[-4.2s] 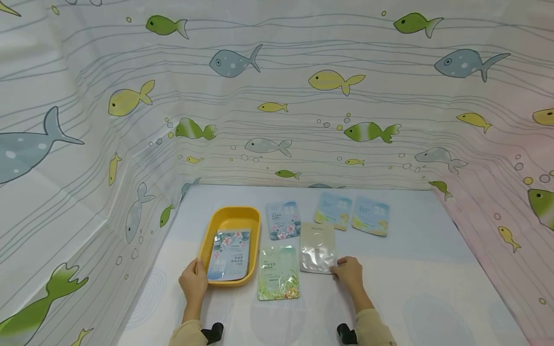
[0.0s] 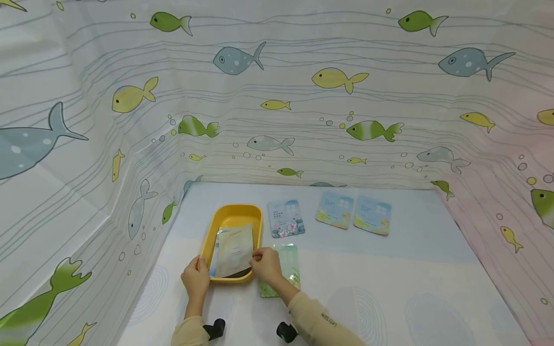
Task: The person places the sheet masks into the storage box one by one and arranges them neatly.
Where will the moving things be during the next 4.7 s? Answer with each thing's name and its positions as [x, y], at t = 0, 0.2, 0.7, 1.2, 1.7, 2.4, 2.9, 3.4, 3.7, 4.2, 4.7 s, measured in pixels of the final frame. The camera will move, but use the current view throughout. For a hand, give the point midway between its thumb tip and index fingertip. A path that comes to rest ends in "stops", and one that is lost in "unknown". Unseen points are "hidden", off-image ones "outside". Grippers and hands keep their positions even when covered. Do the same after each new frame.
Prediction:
green sheet mask packet: [285, 270] [285, 270] [285, 270] [285, 270] [285, 270] [278, 271] [284, 269] [289, 254] [287, 243] [273, 240] [252, 241]
right hand: [247, 260] [246, 260] [243, 263] [260, 257] [288, 267] [289, 275] [294, 270] [301, 259] [299, 247] [285, 243] [262, 241]

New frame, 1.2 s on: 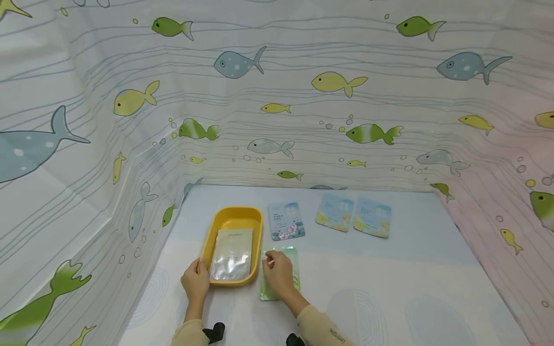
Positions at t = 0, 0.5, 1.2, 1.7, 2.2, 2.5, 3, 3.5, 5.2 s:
green sheet mask packet: [281, 273] [281, 273] [278, 273] [283, 271] [289, 256] [286, 245] [273, 242] [252, 243] [232, 255]
right hand: [259, 260] [288, 269] [290, 278] [294, 272] [301, 261] [299, 249] [285, 245] [262, 244] [244, 257]

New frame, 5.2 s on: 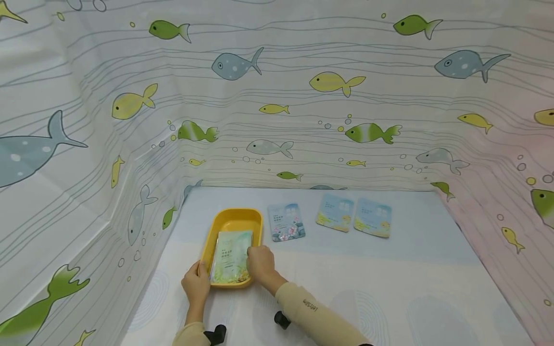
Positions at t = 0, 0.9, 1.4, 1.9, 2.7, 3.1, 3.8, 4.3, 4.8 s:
right hand: [244, 259] [250, 265] [292, 263] [321, 263] [368, 251] [387, 247] [383, 243] [385, 236] [388, 243]

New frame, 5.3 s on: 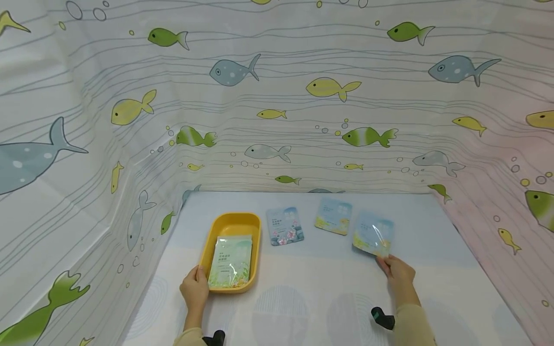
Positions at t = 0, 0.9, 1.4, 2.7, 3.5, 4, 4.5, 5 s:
light blue and yellow sheet mask packet: [373, 235] [340, 232] [308, 234] [253, 248] [234, 257] [230, 259] stops
right hand: [383, 259] [353, 257] [324, 255] [267, 260] [247, 267] [240, 273] [241, 279] [238, 275]

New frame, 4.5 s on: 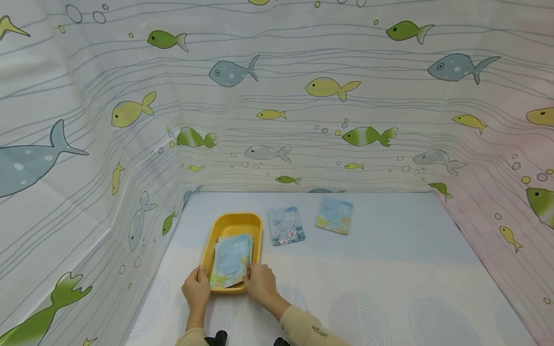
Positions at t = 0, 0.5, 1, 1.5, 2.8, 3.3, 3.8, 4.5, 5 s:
light blue and yellow sheet mask packet: [335, 216] [335, 216] [335, 216] [335, 216] [335, 215] [335, 216] [335, 217] [331, 221] [322, 222]
right hand: [242, 279] [239, 275] [264, 256] [317, 231] [341, 233] [342, 233] [343, 234] [340, 240] [331, 242]

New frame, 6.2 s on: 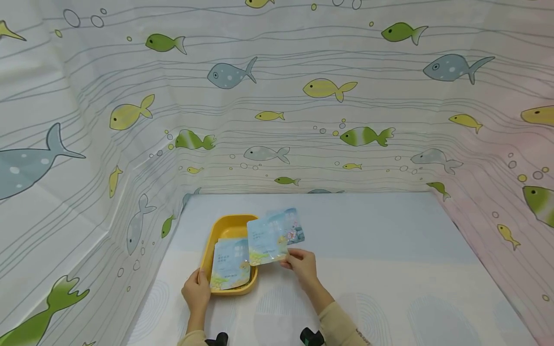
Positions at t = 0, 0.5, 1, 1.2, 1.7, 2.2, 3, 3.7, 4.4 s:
light blue and yellow sheet mask packet: [267, 240] [253, 249] [243, 256] [238, 258] [231, 262] stops
right hand: [281, 256] [267, 261] [253, 268] [249, 271] [243, 275] [240, 279] [239, 277] [297, 228] [295, 237]

